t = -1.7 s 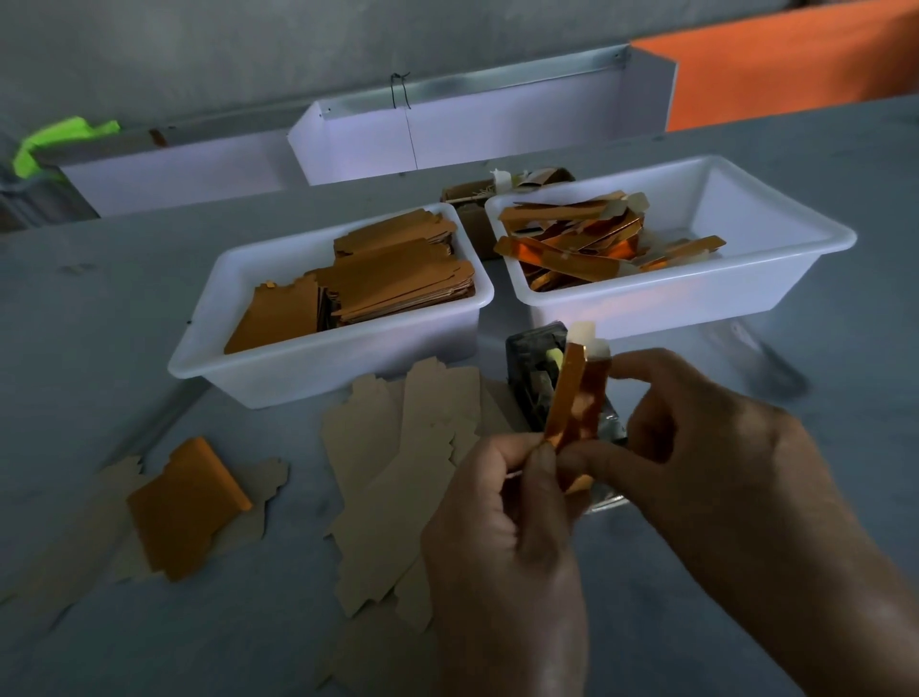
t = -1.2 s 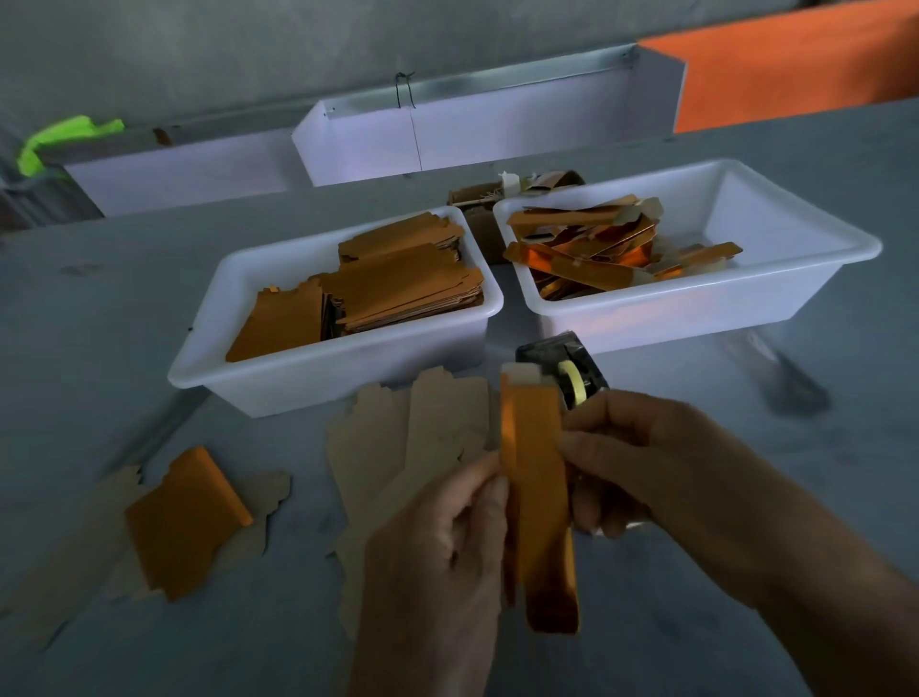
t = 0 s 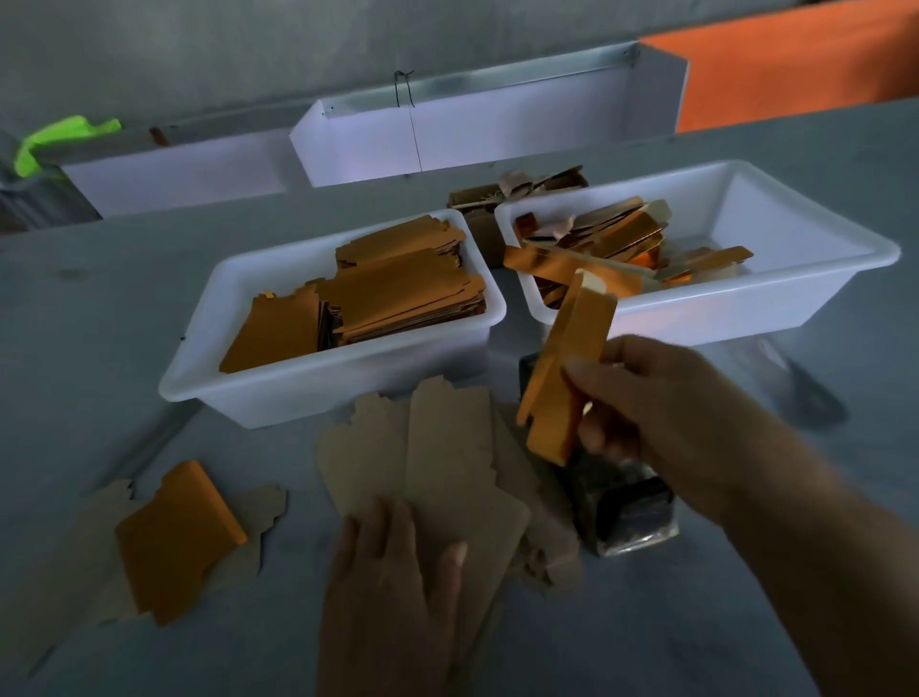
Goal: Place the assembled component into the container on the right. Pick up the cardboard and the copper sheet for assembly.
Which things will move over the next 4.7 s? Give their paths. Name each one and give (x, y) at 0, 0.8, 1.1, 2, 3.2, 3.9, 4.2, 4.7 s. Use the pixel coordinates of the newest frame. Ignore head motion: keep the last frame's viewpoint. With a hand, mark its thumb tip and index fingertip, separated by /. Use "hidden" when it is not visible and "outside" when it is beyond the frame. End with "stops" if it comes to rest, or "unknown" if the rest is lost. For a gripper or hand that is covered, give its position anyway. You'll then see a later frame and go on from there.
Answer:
copper and cardboard sleeve: (569, 368) (627, 249) stops
copper and cardboard sleeve: (471, 539) (469, 528) (545, 540) (548, 540) (594, 600) (607, 581) (605, 571) (602, 555)
left hand: (478, 511)/(406, 458) (598, 551)/(561, 537) (536, 542)/(464, 470) (568, 532)/(554, 503) (576, 562)/(567, 563) unknown
right hand: (566, 353)/(558, 373) (539, 510)/(527, 523) (594, 513)/(578, 537) (573, 567)/(574, 515) (597, 557)/(558, 529) (556, 549)/(560, 544) unknown

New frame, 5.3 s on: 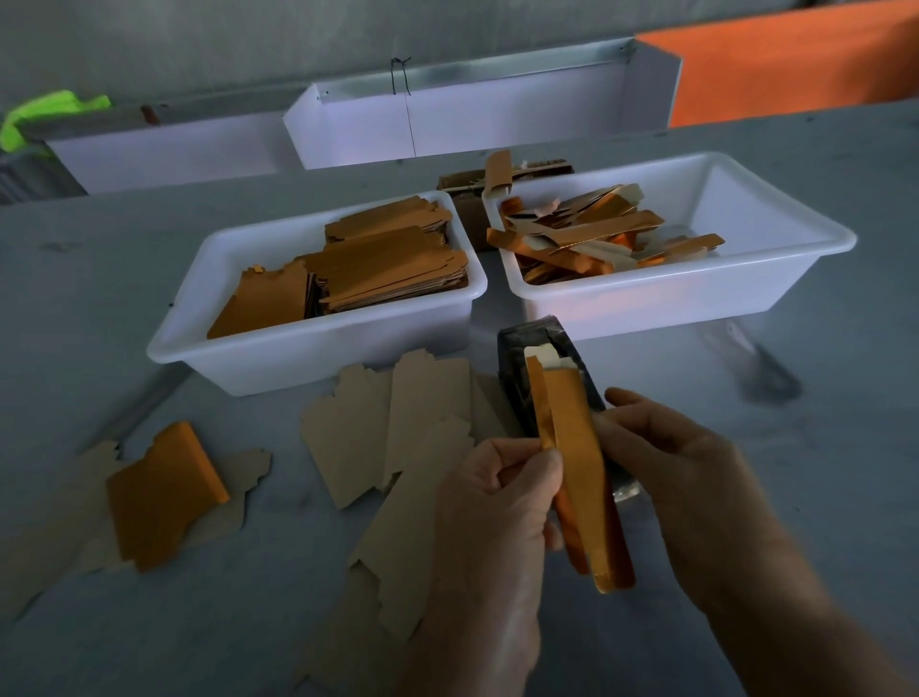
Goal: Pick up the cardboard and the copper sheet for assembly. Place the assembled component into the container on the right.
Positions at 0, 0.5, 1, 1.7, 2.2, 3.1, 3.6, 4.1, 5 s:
copper and cardboard sleeve: (577, 467) (581, 467) (597, 456) (589, 498) (582, 499) (568, 441) (566, 311) (616, 221) (616, 221)
copper and cardboard sleeve: (405, 525) (405, 525) (405, 525) (405, 525) (405, 525) (405, 525) (387, 535) (375, 541) (504, 524)
left hand: (553, 446)/(567, 466) (554, 447)/(566, 460) (575, 428)/(586, 431) (576, 470)/(592, 476) (589, 465)/(607, 487) (556, 473)/(564, 476) unknown
right hand: (590, 427)/(584, 440) (594, 466)/(601, 487) (608, 468)/(617, 483) (602, 508)/(564, 483) (570, 485)/(584, 369) (551, 498)/(596, 375) (586, 293)/(580, 296) (610, 268)/(612, 243) (535, 532)/(517, 514)

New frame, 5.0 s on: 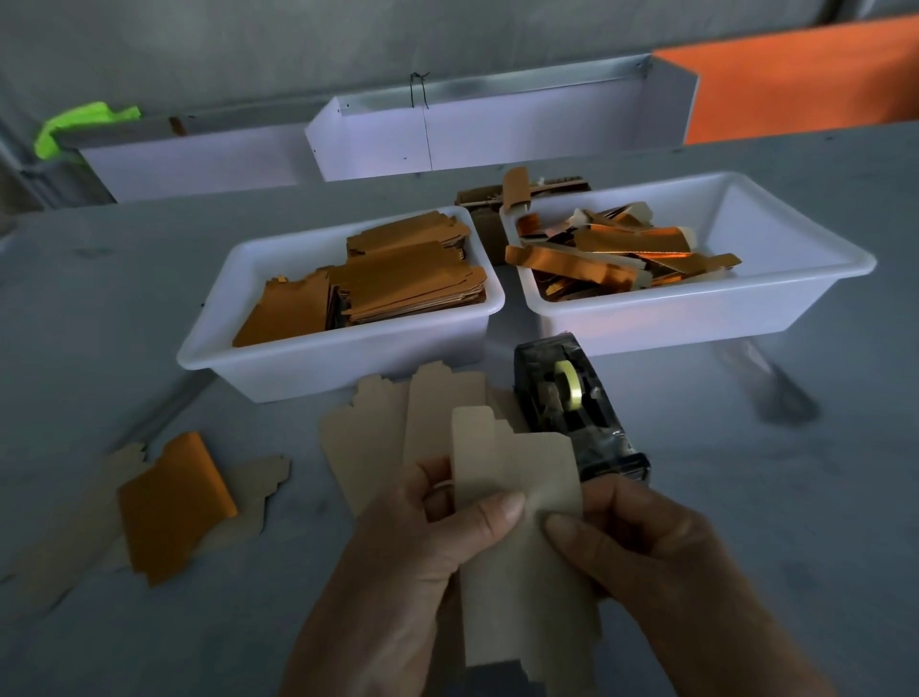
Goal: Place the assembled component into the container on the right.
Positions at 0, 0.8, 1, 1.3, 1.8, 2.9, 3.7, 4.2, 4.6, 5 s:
copper and cardboard sleeve: (520, 539) (527, 547) (526, 548) (522, 544) (512, 506) (568, 505) (560, 552) (605, 520) (606, 521) (606, 505)
left hand: (523, 521)/(507, 466) (545, 501)/(518, 466) (532, 512)/(523, 479) (523, 498)/(519, 476) (530, 482)/(557, 525) (569, 584)/(569, 556) (556, 525)/(546, 531) (593, 488)/(596, 499) (593, 490)/(595, 503) (603, 478)/(599, 494)
right hand: (553, 548)/(535, 529) (560, 523)/(534, 476) (550, 517)/(532, 461) (529, 538)/(536, 485) (525, 538)/(509, 452) (546, 520)/(531, 517) (648, 439)/(645, 453) (603, 450)/(598, 463) (626, 459)/(621, 479) (614, 487)/(618, 503)

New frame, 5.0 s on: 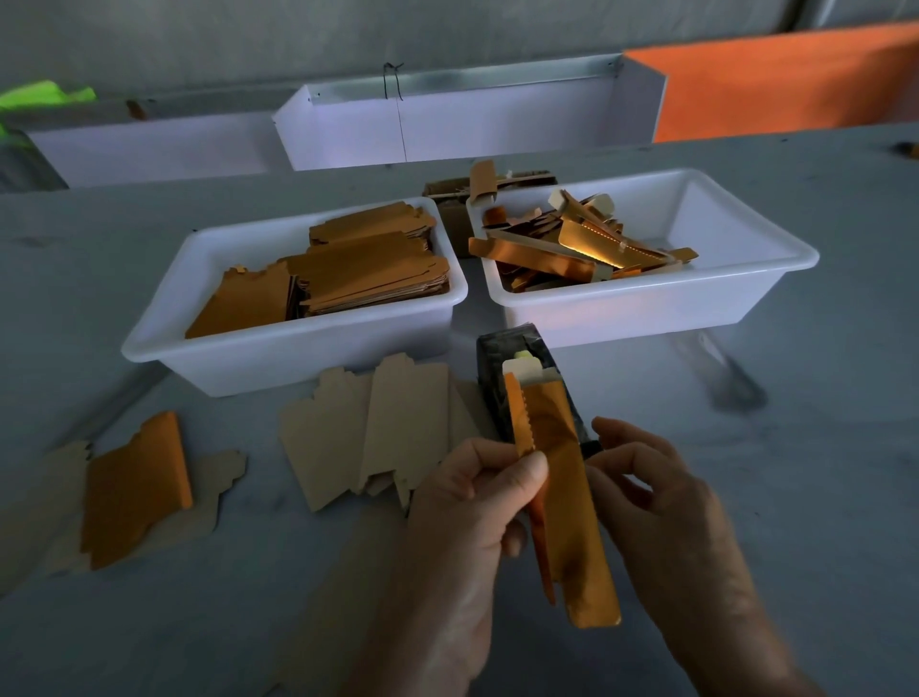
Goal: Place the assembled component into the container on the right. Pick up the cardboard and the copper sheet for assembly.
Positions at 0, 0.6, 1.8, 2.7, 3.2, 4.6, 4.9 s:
copper and cardboard sleeve: (560, 492) (568, 489) (552, 514) (571, 517) (548, 528) hidden hidden
pile of folded copper sleeves: (567, 249) (567, 249) (567, 249) (567, 249) (567, 249) (581, 231) (586, 232)
left hand: (553, 463)/(550, 480) (555, 442)/(558, 451) (551, 503)/(563, 494) (548, 503)/(582, 513) (531, 499)/(533, 433) (453, 447)/(404, 440) (437, 436)/(407, 424)
right hand: (568, 474)/(572, 489) (590, 474)/(591, 487) (545, 510)/(562, 391) (546, 487)/(576, 415) (536, 528)/(529, 489) (507, 261)/(538, 259) (578, 255)/(623, 248)

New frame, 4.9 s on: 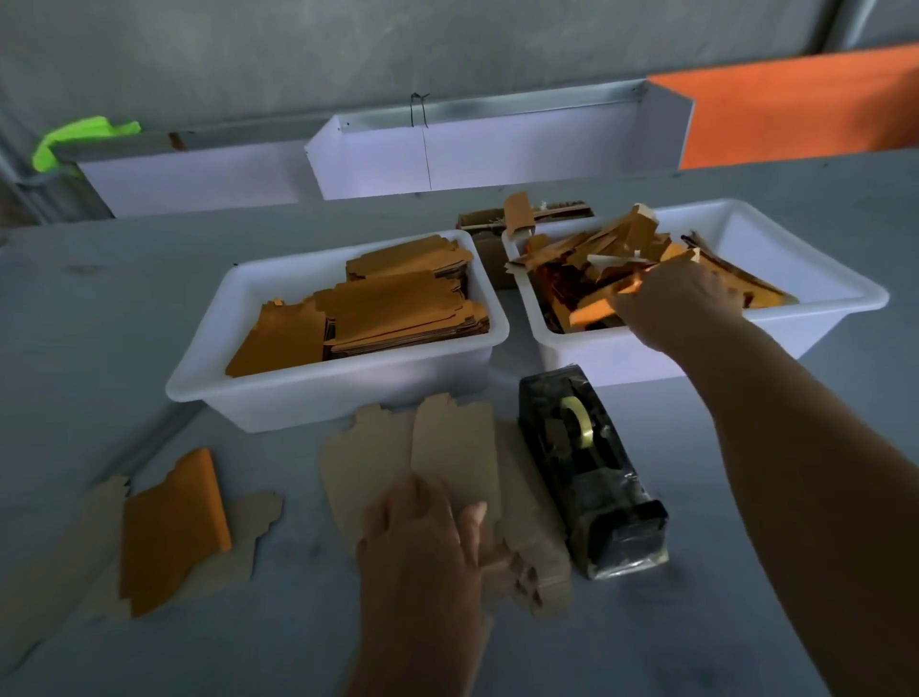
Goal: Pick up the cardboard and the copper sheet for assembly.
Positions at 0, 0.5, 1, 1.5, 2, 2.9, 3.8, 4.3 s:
copper and cardboard sleeve: (457, 460) (477, 477) (485, 469) (533, 552) (533, 574) (591, 646) (586, 626) (583, 586)
left hand: (482, 487)/(447, 471) (471, 518)/(435, 491) (463, 576)/(475, 571) (558, 588)/(541, 507) (555, 560)/(537, 525) (603, 633)/(597, 573) (544, 627)/(591, 643) (560, 548)/(570, 566)
right hand: (623, 293)/(668, 285) (622, 430)/(616, 416) (609, 510)/(564, 465) (555, 613)/(540, 584) (547, 607)/(575, 564) (580, 625)/(544, 555) (551, 594)/(545, 577) (629, 494)/(624, 504)

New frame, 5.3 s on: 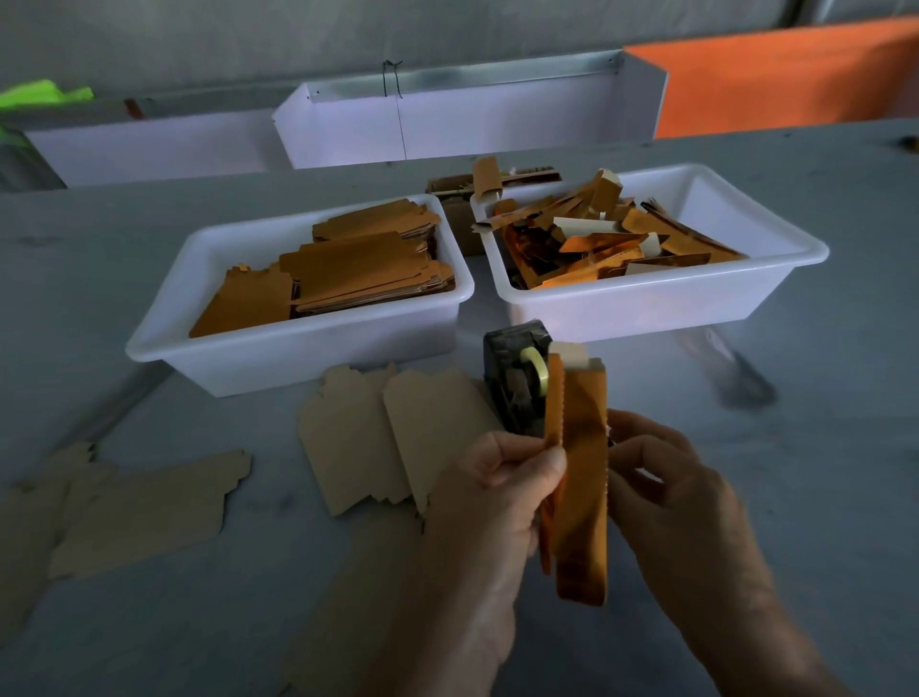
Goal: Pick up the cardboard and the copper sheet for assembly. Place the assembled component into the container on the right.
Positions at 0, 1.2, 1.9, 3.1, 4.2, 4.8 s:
copper and cardboard sleeve: (577, 474) (569, 501) (583, 508) (603, 216) stops
copper and cardboard sleeve: (438, 428) (438, 428) (438, 428) (444, 429) (492, 490) (495, 447)
left hand: (558, 449)/(563, 463) (575, 481)/(580, 480) (575, 478)/(596, 491) (452, 455)/(411, 434) (518, 502)/(512, 459) (534, 434)/(543, 488)
right hand: (575, 471)/(582, 486) (575, 486)/(569, 377) (572, 480)/(585, 402) (624, 242)/(624, 228) (513, 523)/(497, 503) (497, 503)/(486, 441)

